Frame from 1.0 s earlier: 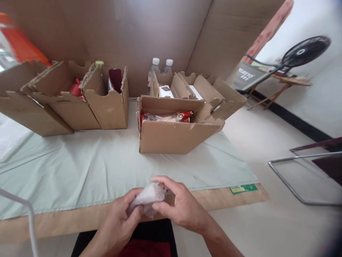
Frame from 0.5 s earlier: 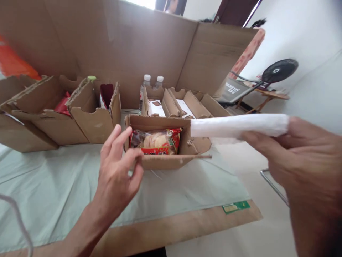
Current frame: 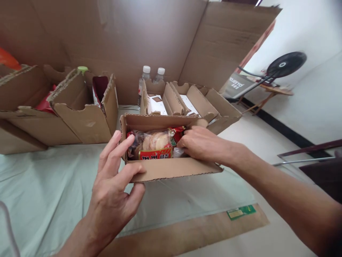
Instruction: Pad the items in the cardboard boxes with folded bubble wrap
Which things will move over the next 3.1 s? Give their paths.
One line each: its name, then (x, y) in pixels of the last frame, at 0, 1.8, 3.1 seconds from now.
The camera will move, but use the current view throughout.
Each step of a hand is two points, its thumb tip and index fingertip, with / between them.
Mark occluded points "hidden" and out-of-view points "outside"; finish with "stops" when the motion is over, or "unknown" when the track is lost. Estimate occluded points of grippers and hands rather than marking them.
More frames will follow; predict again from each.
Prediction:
cardboard box with biscuit packet: (166, 148) (199, 156) (117, 144)
folded bubble wrap wad: (179, 151) hidden (126, 128)
left hand: (134, 171)/(145, 172) (80, 221)/(43, 140) (131, 213)/(110, 185)

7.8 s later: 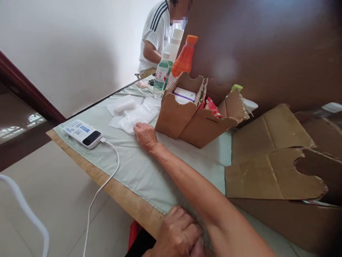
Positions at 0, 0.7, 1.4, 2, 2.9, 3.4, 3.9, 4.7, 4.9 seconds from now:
large bubble wrap sheet: (136, 119) outside outside outside outside outside outside outside outside
left hand: (199, 238)/(206, 237) (194, 224)/(181, 191) outside (232, 235)/(229, 224) outside outside/(256, 251) outside outside/(237, 218) (227, 241)/(224, 211)
right hand: (137, 131)/(134, 131) outside outside/(257, 243) outside outside outside outside outside outside

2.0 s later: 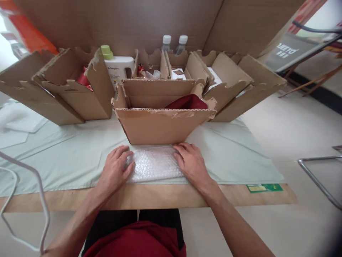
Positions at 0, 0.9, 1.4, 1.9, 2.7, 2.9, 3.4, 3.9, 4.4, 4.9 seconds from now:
large bubble wrap sheet: (155, 163) (147, 190) (152, 183) (150, 186) (145, 168) (147, 165) (148, 162) (145, 185) (136, 186) (134, 189)
left hand: (131, 161)/(133, 155) (128, 193)/(134, 170) (150, 187)/(146, 160) (147, 198)/(149, 168) (126, 170)/(119, 148) (127, 166)/(121, 150) (125, 156)/(124, 145) (122, 164)/(121, 165) (123, 150)/(123, 143) (140, 217)/(145, 201)
right hand: (179, 151)/(175, 150) (175, 197)/(170, 173) (168, 178)/(168, 160) (173, 192)/(168, 174) (172, 163)/(171, 160) (171, 161)/(174, 150) (170, 156)/(173, 156) (171, 180)/(171, 168) (163, 193)/(163, 177) (155, 199)/(156, 180)

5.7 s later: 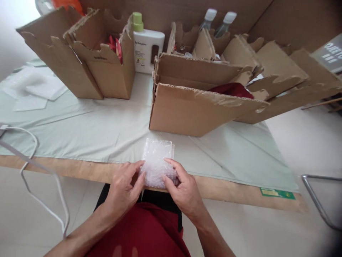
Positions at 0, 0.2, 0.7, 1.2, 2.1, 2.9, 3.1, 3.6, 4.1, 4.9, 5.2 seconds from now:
cardboard box with maroon pouch: (202, 96) (202, 96) (202, 96) (202, 96) (207, 97) (197, 93) (196, 93) (202, 91) (204, 97) hidden (257, 93)
large bubble wrap sheet: (158, 163) (158, 164) (156, 158) (157, 176) (234, 62) (214, 107) (188, 110) (179, 113) (197, 103) hidden hidden
left hand: (141, 172)/(145, 164) (142, 169)/(144, 160) (137, 176)/(137, 166) (158, 178)/(153, 167) (164, 117)/(173, 115) (163, 121)/(169, 116) (163, 122)/(170, 116) (167, 117)/(171, 114) (170, 106)/(155, 82) (205, 88)/(171, 47) (168, 128)/(139, 69)
right hand: (165, 174)/(163, 159) (172, 179)/(173, 163) (164, 170)/(156, 164) (171, 185)/(173, 159) (245, 53)/(241, 49) (235, 98)/(225, 107) (207, 103)/(203, 109) (198, 105)/(187, 110) (228, 123)/(233, 110) outside/(328, 99) (297, 146)/(272, 121)

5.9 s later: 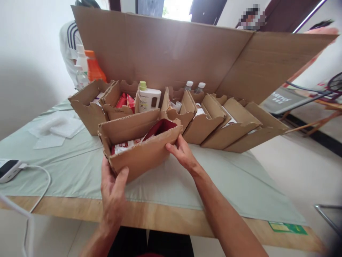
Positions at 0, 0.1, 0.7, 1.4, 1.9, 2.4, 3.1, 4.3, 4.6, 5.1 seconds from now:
cardboard box with maroon pouch: (142, 144) (140, 144) (133, 136) (151, 108) stops
cardboard box with red snack bags: (120, 101) (120, 101) (120, 101) (120, 101) (123, 107) (121, 134) (165, 156) (173, 134) stops
large bubble wrap sheet: hidden hidden (147, 131) (157, 104) stops
small bubble wrap sheet: (67, 128) (67, 128) (67, 128) (67, 128) (67, 128) (67, 128) (67, 128) (67, 128) (67, 123) (124, 163)
left hand: (125, 163)/(110, 147) (129, 169)/(109, 151) (146, 178)/(125, 156) (161, 152)/(158, 141) (119, 188)/(121, 178) (91, 184)/(85, 173) (139, 173)/(130, 157) (110, 183)/(115, 174) (107, 183)/(110, 173) (110, 183)/(110, 168)
right hand: (166, 143)/(165, 127) (165, 138)/(165, 123) (160, 132)/(158, 121) (171, 136)/(166, 137) (128, 114)/(125, 104) (136, 152)/(130, 152) (181, 182)/(184, 170) (87, 151)/(81, 149) (67, 140)/(64, 137) (140, 163)/(141, 159)

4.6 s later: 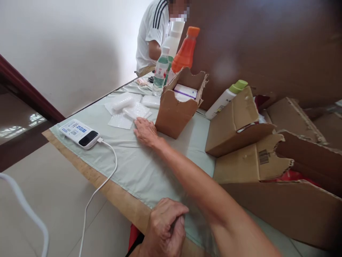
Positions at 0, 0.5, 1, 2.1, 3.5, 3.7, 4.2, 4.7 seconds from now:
small bubble wrap sheet: (137, 112) (220, 213) outside outside outside outside outside outside
left hand: (179, 217)/(191, 213) (186, 223)/(181, 194) outside outside/(262, 240) outside outside/(243, 249) (235, 248)/(236, 240) (225, 231)/(224, 214)
right hand: (134, 131)/(132, 126) (266, 243)/(257, 227) outside outside outside outside outside outside

